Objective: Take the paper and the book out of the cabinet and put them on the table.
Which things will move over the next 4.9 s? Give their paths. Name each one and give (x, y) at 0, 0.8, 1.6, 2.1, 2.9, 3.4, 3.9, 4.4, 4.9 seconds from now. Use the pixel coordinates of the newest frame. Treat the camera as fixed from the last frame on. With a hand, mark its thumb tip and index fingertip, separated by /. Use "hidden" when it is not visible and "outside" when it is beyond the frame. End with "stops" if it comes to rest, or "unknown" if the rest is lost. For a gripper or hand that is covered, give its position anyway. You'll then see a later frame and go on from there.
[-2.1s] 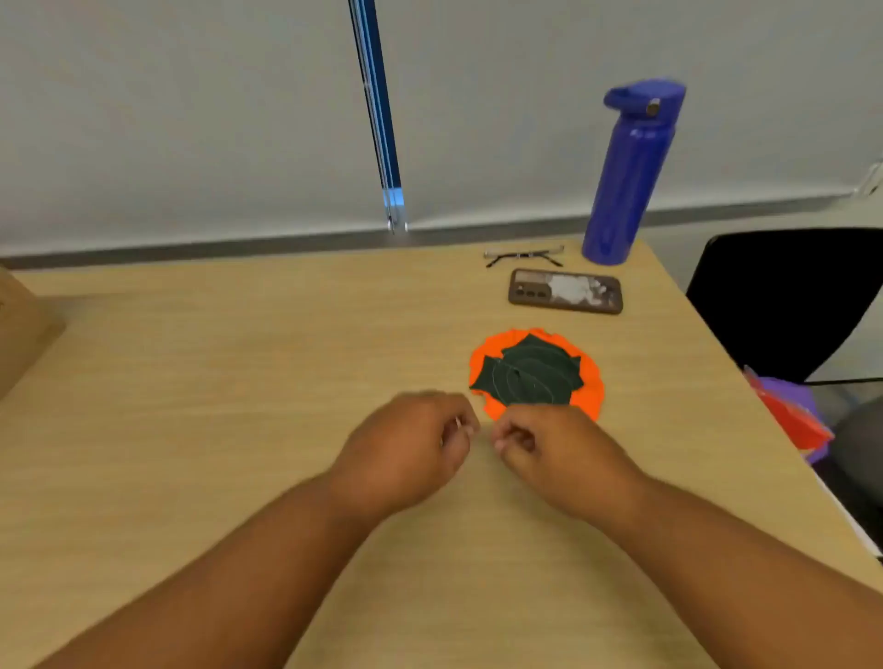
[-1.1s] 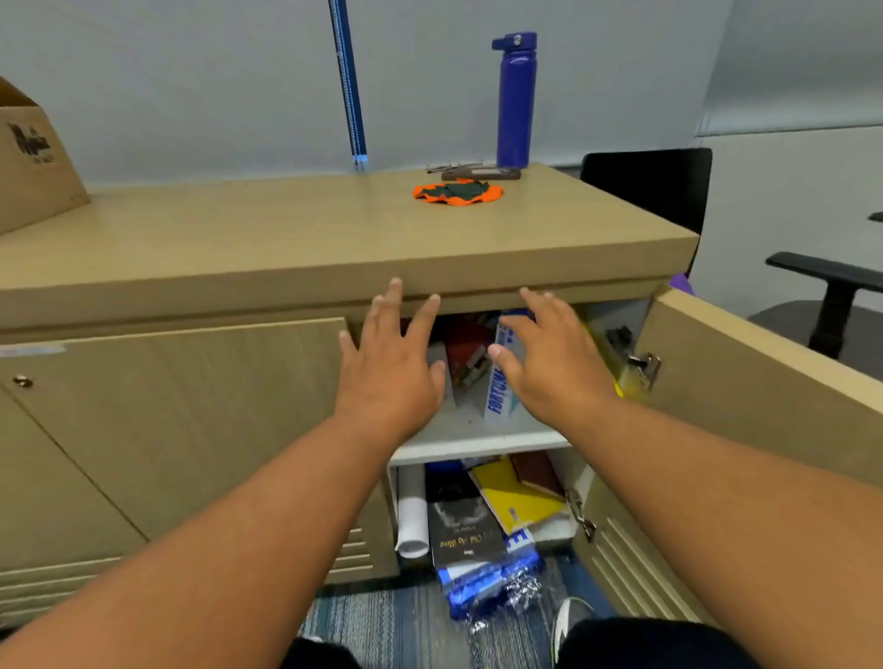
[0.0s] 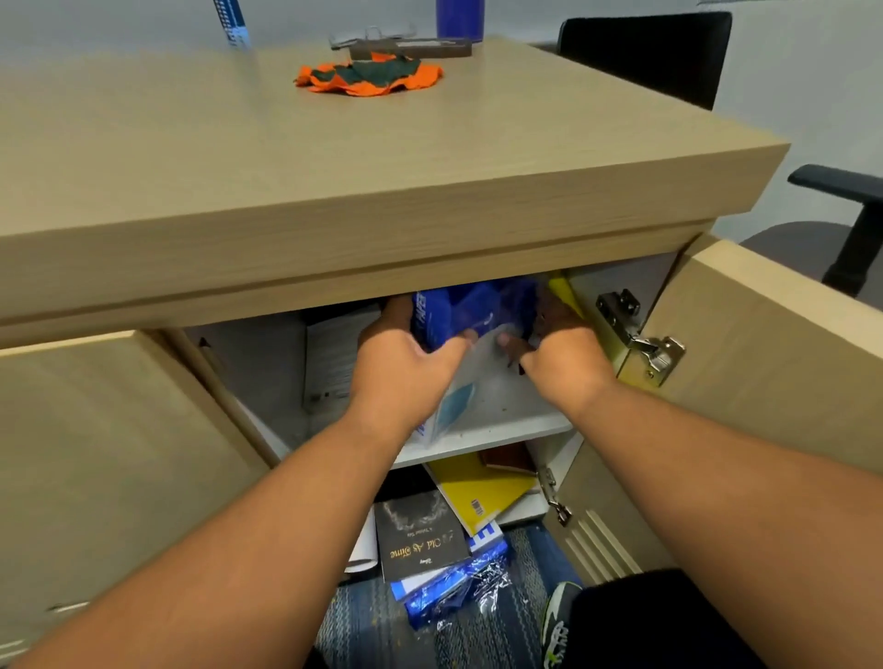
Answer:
blue and white ream of copy paper: (469, 345) (423, 426) (118, 140) (59, 139) (123, 26) (175, 21) (154, 42) stops
left hand: (476, 328)/(443, 312) (362, 467)/(324, 402) outside outside/(34, 52) (116, 62)/(48, 35) (154, 62)/(101, 21) (141, 114)/(108, 125) (216, 332)/(181, 221) (361, 460)/(362, 413)
right hand: (497, 336)/(529, 291) (490, 429)/(495, 360) outside (128, 45)/(207, 36) (198, 88)/(229, 15) (277, 75)/(266, 10) (241, 109)/(292, 100) (321, 273)/(311, 206) (432, 411)/(431, 393)

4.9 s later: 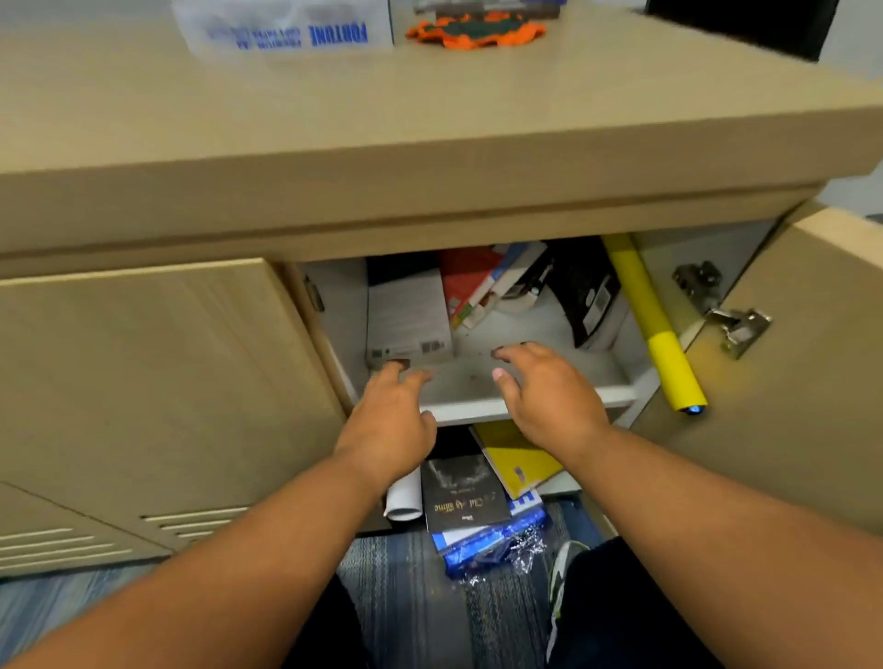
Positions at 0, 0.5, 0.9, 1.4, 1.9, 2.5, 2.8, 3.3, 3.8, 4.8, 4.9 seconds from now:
thick white paperback with blue band: (407, 310) (405, 307) (443, 329) (460, 327) (471, 352) (451, 211) (358, 7) (270, 106) (201, 85) (192, 69) (192, 69)
left hand: (425, 408)/(427, 365) (417, 391)/(410, 344) (415, 364)/(401, 339) (439, 350)/(419, 325) (420, 397)/(428, 385) (370, 291)/(335, 213) (223, 1)/outside outside/(140, 50) (44, 92)/(48, 69) (476, 376)/(463, 338) (478, 358)/(459, 319)
right hand: (498, 367)/(496, 351) (423, 324)/(434, 317) (470, 355)/(476, 349) (483, 370)/(490, 332) (497, 389)/(505, 361) (489, 278)/(500, 183) outside (212, 95)/(263, 19) (211, 80)/(209, 33) (545, 366)/(542, 339) (537, 358)/(533, 328)

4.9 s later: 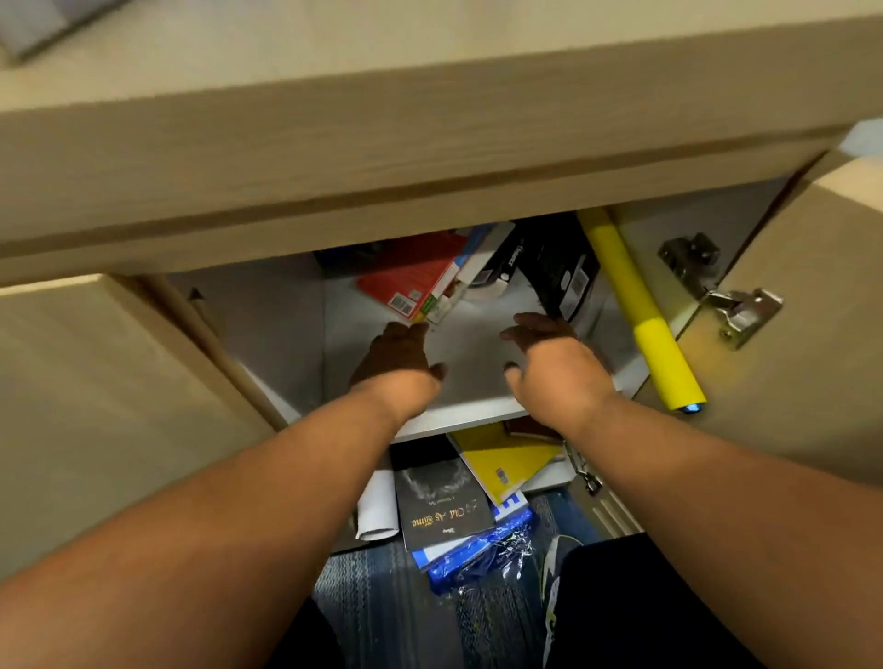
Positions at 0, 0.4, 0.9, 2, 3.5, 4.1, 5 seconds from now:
red paperback book: (417, 272) (415, 271) (440, 285) (454, 294) outside outside outside
left hand: (445, 361)/(421, 317) (435, 318)/(416, 277) (446, 332)/(431, 311) (432, 320)/(411, 288) unknown
right hand: (511, 358)/(505, 322) (485, 313)/(489, 272) (477, 290)/(491, 305) (487, 309)/(497, 272) unknown

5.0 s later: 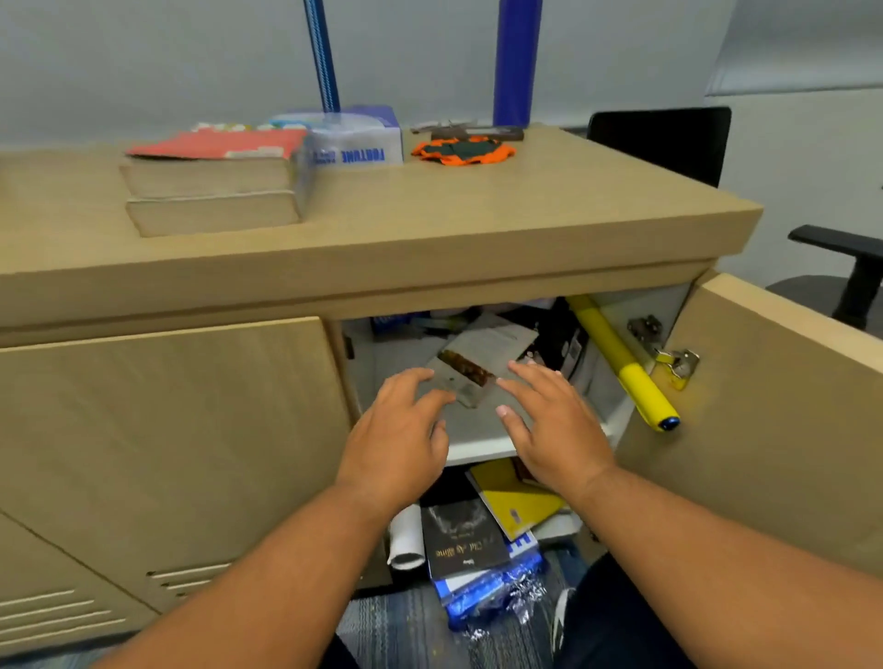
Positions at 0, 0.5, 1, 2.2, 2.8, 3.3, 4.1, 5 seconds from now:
thin white Meat Dishes cookbook: (480, 356) (480, 356) (470, 350) (486, 359) (417, 182) (404, 201) (351, 173) (351, 173)
left hand: (439, 421)/(452, 391) (470, 404)/(472, 387) (468, 402)/(475, 392) (438, 393)/(437, 370) (381, 194)/(357, 130) (388, 220)/(360, 201) (390, 256)/(357, 211) (473, 439)/(466, 424)
right hand: (501, 405)/(501, 378) (498, 385)/(504, 375) (487, 367)/(486, 370) (529, 390)/(517, 360) (474, 182)/(486, 130) (449, 238)/(449, 199) (458, 232)/(454, 205) (507, 362)/(528, 345)

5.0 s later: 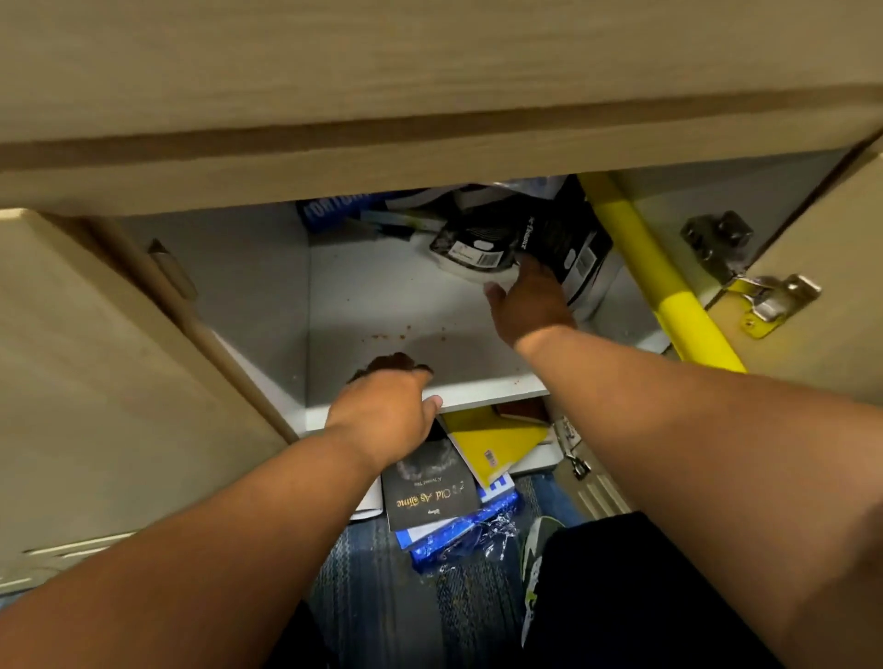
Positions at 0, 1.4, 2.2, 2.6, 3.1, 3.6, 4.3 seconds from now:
black Go the Distance paperback: (486, 244) (434, 263) (450, 296) (469, 316) hidden outside outside
left hand: (440, 392)/(432, 368) (416, 300)/(391, 286) (398, 332)/(395, 309) (383, 343)/(384, 330) (229, 166)/outside outside outside
right hand: (492, 281)/(522, 255) (469, 312)/(479, 278) (478, 326)/(486, 298) (503, 337)/(498, 312) (615, 107)/outside outside outside

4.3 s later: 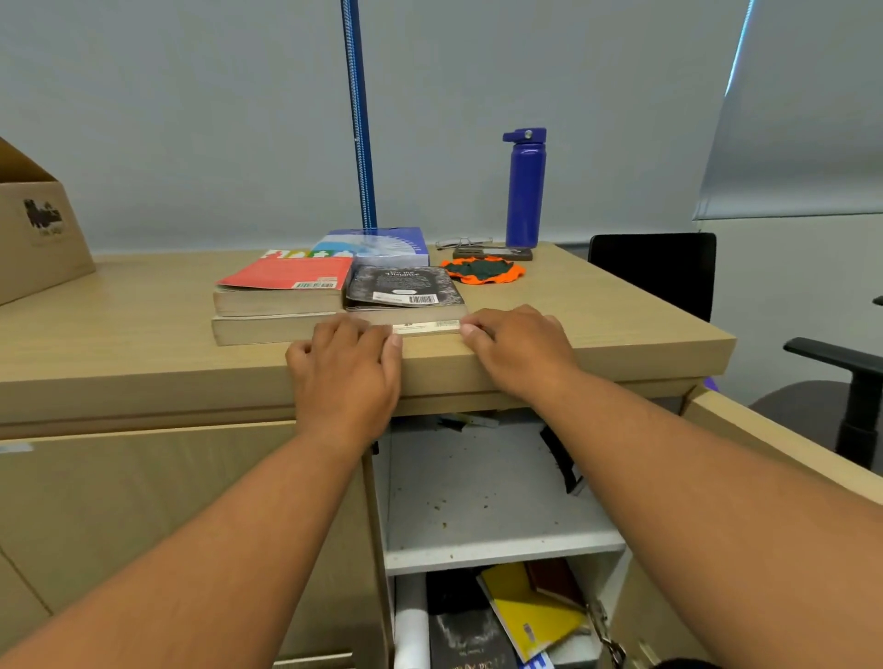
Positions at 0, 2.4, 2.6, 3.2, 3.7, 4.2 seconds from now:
blue and white ream of copy paper: hidden (503, 394) (506, 402) (492, 420) (485, 429) (504, 480)
long yellow roll: (631, 463) (631, 463) (631, 463) (574, 478) (556, 507) (602, 508)
left hand: (390, 334)/(389, 330) (485, 388)/(482, 394) (490, 403)/(490, 407) (463, 433)/(460, 440) (458, 461)/(446, 464) (483, 500)/(464, 496)
right hand: (467, 320)/(460, 322) (527, 405)/(521, 405) (530, 404)/(526, 418) (511, 425)/(519, 430) (507, 433)/(514, 438) (538, 504)/(551, 483)

